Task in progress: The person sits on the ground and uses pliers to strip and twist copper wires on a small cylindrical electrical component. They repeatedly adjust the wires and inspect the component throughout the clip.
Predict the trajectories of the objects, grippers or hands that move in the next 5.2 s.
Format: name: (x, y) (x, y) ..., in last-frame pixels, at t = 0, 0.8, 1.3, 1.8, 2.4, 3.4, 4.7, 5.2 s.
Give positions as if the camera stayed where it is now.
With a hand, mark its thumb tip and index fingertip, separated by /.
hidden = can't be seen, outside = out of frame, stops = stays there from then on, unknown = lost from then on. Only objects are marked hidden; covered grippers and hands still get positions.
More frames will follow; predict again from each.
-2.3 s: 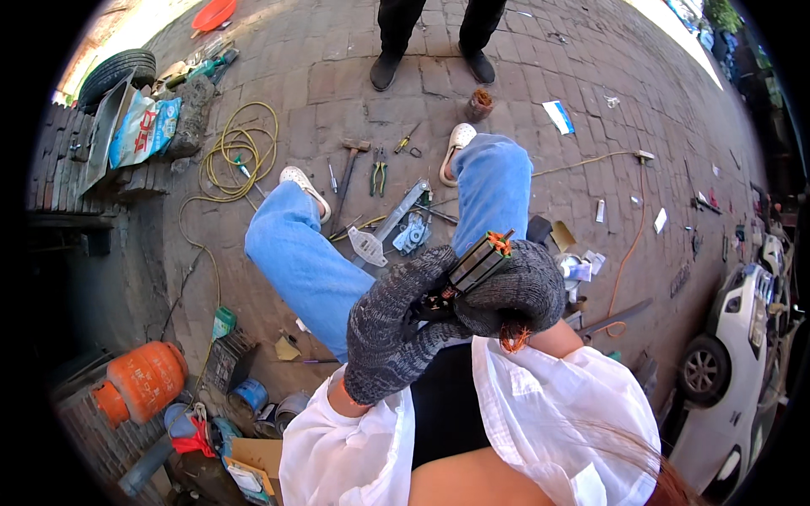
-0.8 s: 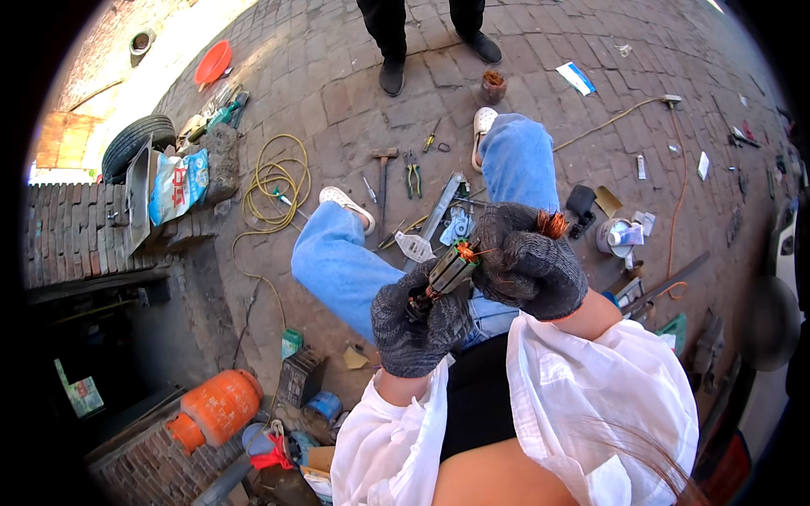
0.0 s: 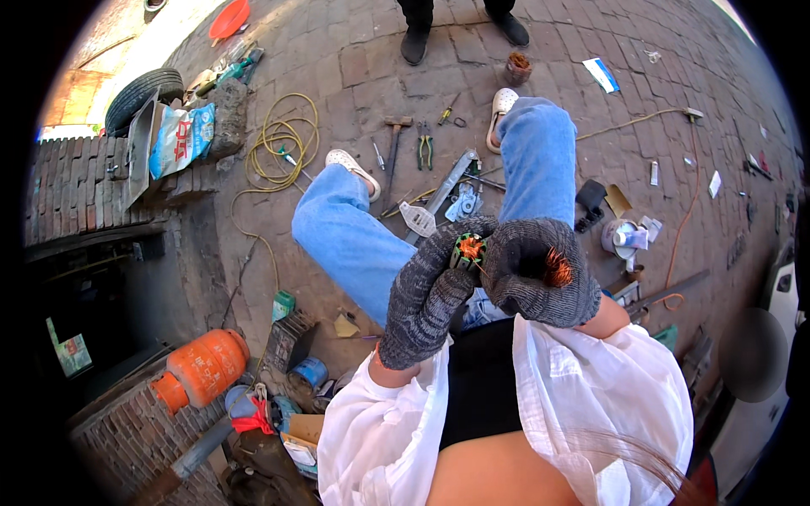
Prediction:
motor armature with black cap and worm shaft: (467, 252) (472, 239) (478, 231) (470, 230) (466, 227) (487, 231) (547, 226) (476, 236)
small bundle of copper wire: (557, 268) (557, 171) (568, 160) (554, 163) (570, 208) (534, 205) hidden (524, 217)
left hand: (467, 273)/(468, 227) (444, 250)/(476, 220) (458, 289)/(471, 211) (481, 319)/(455, 210) (494, 303)/(445, 211) (505, 306)/(442, 230) (515, 271)/(500, 200) (474, 253)/(465, 213)
right hand: (496, 297)/(487, 274) (539, 190)/(515, 210) (551, 167)/(534, 192) (532, 162)/(521, 185) (514, 215)/(509, 191) (502, 222)/(473, 212) (502, 223)/(475, 217) (510, 220)/(465, 231)

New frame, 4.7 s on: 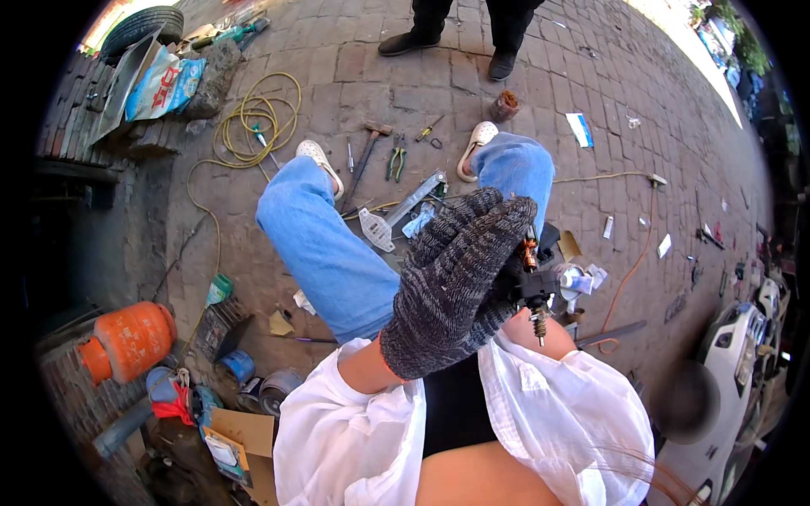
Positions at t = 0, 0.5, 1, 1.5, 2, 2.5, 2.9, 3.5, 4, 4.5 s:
motor armature with black cap and worm shaft: (529, 250) (478, 245) (462, 238) (447, 254) (420, 252) (415, 242) (420, 259) (425, 268) (434, 272) (423, 280)
small bundle of copper wire: hidden (525, 236) (528, 243) (530, 251) (539, 280) (527, 290) (530, 291) (528, 288) (529, 280) (500, 266)
left hand: (511, 283)/(520, 214) (478, 259)/(480, 220) (468, 260)/(447, 215) (463, 278)/(435, 221) (412, 265)/(415, 215) (400, 262)/(411, 210) (426, 282)/(421, 224) (417, 275)/(427, 232) (440, 289)/(427, 238) (435, 322)/(407, 237)
right hand: (475, 244)/(451, 233) (507, 237)/(463, 240) (490, 256)/(460, 248) (481, 263)/(456, 249) (463, 303)/(454, 254) (441, 301)/(452, 248) (442, 302)/(456, 245) (448, 299)/(452, 254) (471, 286)/(452, 264) (469, 274)/(424, 259)

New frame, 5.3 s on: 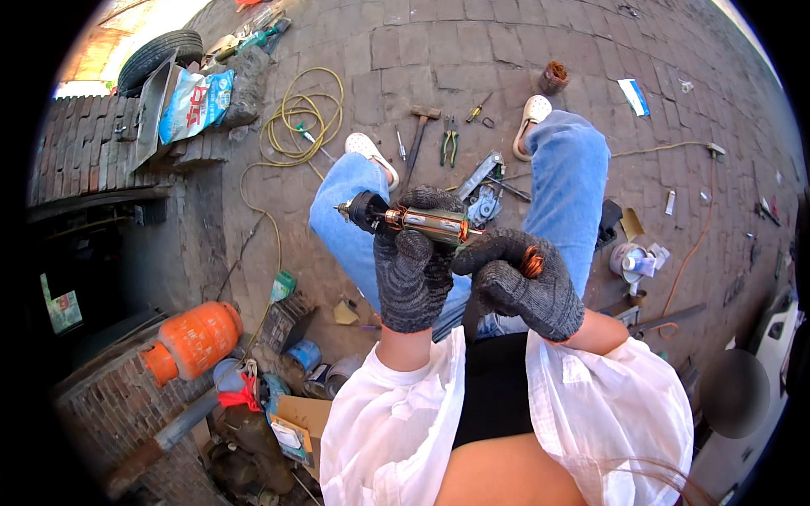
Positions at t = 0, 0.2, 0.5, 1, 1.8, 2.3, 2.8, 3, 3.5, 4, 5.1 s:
motor armature with black cap and worm shaft: (418, 221) (415, 185) (357, 137) (329, 121) (329, 123) (329, 122) (360, 117) (368, 117) (387, 206) (419, 275) (389, 335)
small bundle of copper wire: (532, 263) (538, 193) (520, 118) (483, 155) (475, 149) stops
hook pick with black and yellow handle: hidden hidden (409, 200) (409, 200) (409, 200) (415, 199) (427, 161) (434, 119) (420, 206) (475, 465) outside
left hand: (406, 235)/(425, 198) (414, 189)/(422, 166) (342, 140)/(350, 126) (318, 121)/(327, 114) (319, 121)/(326, 118) (320, 119)/(328, 118) (345, 118)/(361, 111) (345, 116)/(371, 106) (354, 215)/(380, 177) (380, 284)/(412, 247) (339, 333)/(384, 296)
right hand: (484, 269)/(465, 264) (500, 199)/(477, 210) (504, 122)/(488, 132) (480, 155)/(488, 162) (461, 168)/(474, 166) (430, 204)/(437, 208) (433, 149)/(434, 157) (447, 125)/(445, 133) (485, 225)/(480, 233) (601, 254)/(571, 294) (491, 443)/(478, 359)

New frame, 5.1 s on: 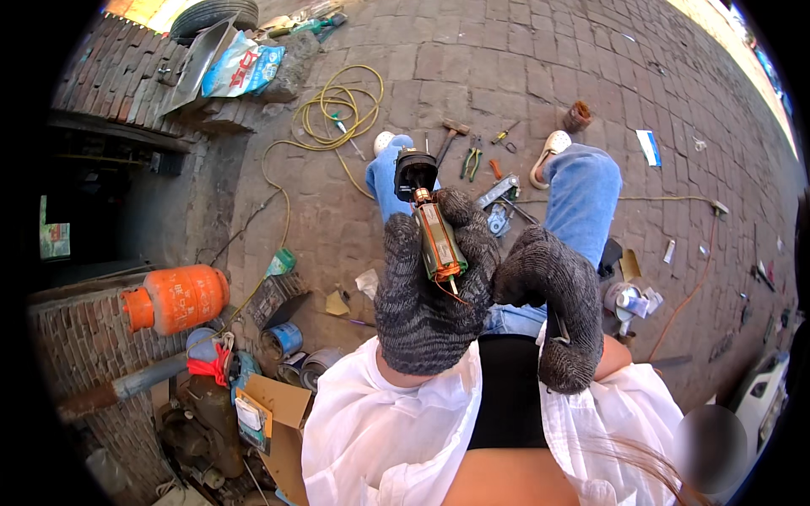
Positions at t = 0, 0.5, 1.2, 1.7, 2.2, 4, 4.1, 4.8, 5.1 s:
motor armature with black cap and worm shaft: (434, 234) (439, 239) (431, 253) (451, 255) (448, 232) (442, 223) (442, 224) (433, 229) (431, 229)
hook pick with black and yellow handle: (557, 319) (508, 299) (502, 291) (508, 285) (499, 264) (485, 252) (485, 252) (479, 253) (479, 254)
left hand: (385, 225)/(440, 194) (387, 228)/(449, 198) (413, 238)/(446, 216) (436, 238)/(458, 220) (412, 206)/(450, 211) (442, 234)/(443, 182) (437, 229)/(443, 183) (405, 212)/(434, 201) (398, 209)/(429, 199)
right hand: (517, 369)/(505, 287) (489, 314)/(500, 288) (493, 302)/(494, 287) (490, 297)/(489, 288) (479, 280)/(483, 271) (472, 271)/(480, 245) (471, 271)/(480, 246) (468, 274)/(471, 234) (466, 274)/(469, 234)

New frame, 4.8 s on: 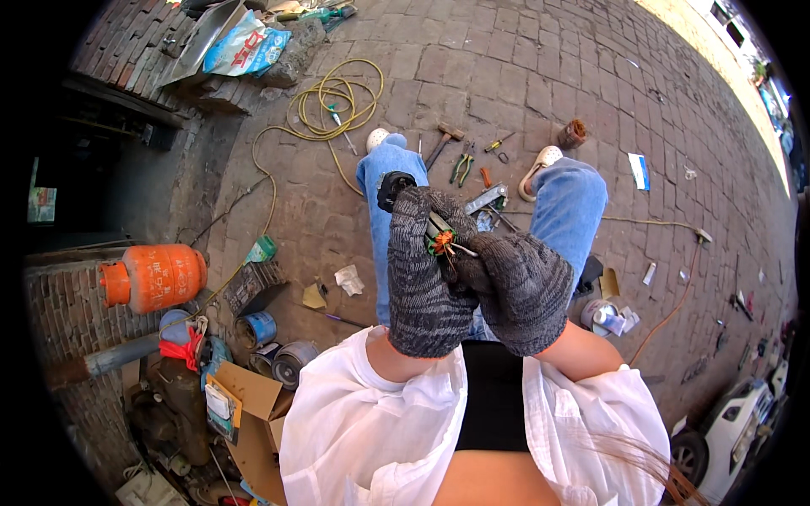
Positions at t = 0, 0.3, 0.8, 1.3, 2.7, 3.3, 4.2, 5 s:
motor armature with black cap and worm shaft: (430, 228) (429, 227) (417, 229) (417, 241) (458, 229) (461, 231) (465, 241) (476, 264)
hook pick with black and yellow handle: (476, 256) (476, 256) (468, 248) (468, 257) (511, 256) (505, 251) (526, 291) (563, 237)
left hand: (404, 208)/(434, 200) (398, 204)/(430, 197) (402, 221)/(421, 203) (392, 222)/(416, 206) (437, 214)/(466, 209) (442, 231)/(464, 210) (464, 229)/(479, 219) (464, 244)/(486, 222)
right hand: (460, 276)/(468, 236) (458, 275)/(466, 236) (469, 271)/(466, 229) (458, 278)/(460, 245) (505, 271)/(496, 253) (490, 272)/(493, 252) (491, 287)/(493, 253) (509, 262)/(522, 232)

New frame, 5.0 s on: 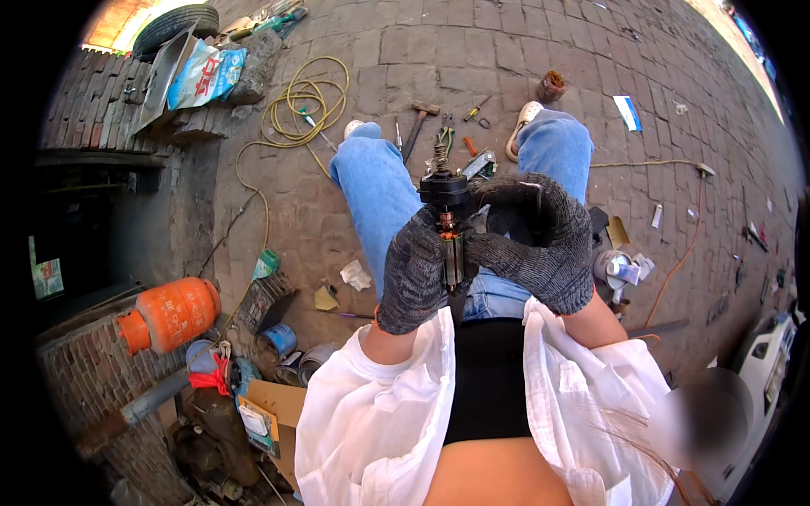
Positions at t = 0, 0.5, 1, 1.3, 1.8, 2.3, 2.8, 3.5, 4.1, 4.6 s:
motor armature with black cap and worm shaft: (451, 247) (452, 223) (424, 209) (439, 198) (448, 187) (457, 188) (426, 143) (422, 155) (426, 154) (426, 210)
hook pick with black and yellow handle: (538, 202) (514, 239) (525, 245) (517, 280) (480, 304) (611, 222) (552, 276) (558, 138) (530, 245) (552, 222)
left hand: (430, 229)/(456, 199) (421, 210)/(451, 190) (400, 185)/(417, 184) (412, 172)/(428, 166) (431, 160)/(445, 156) (432, 162)/(455, 154) (402, 127)/(410, 122) (402, 149)/(415, 135) (426, 165)/(421, 139) (402, 192)/(429, 183)
right hand: (481, 240)/(490, 204) (486, 218)/(487, 196) (518, 210)/(509, 206) (493, 258)/(479, 242) (450, 311)/(433, 281) (668, 158)/(656, 135) (551, 286)/(541, 227) (544, 129)/(544, 112) (484, 233)/(472, 219) (557, 155)/(538, 153)

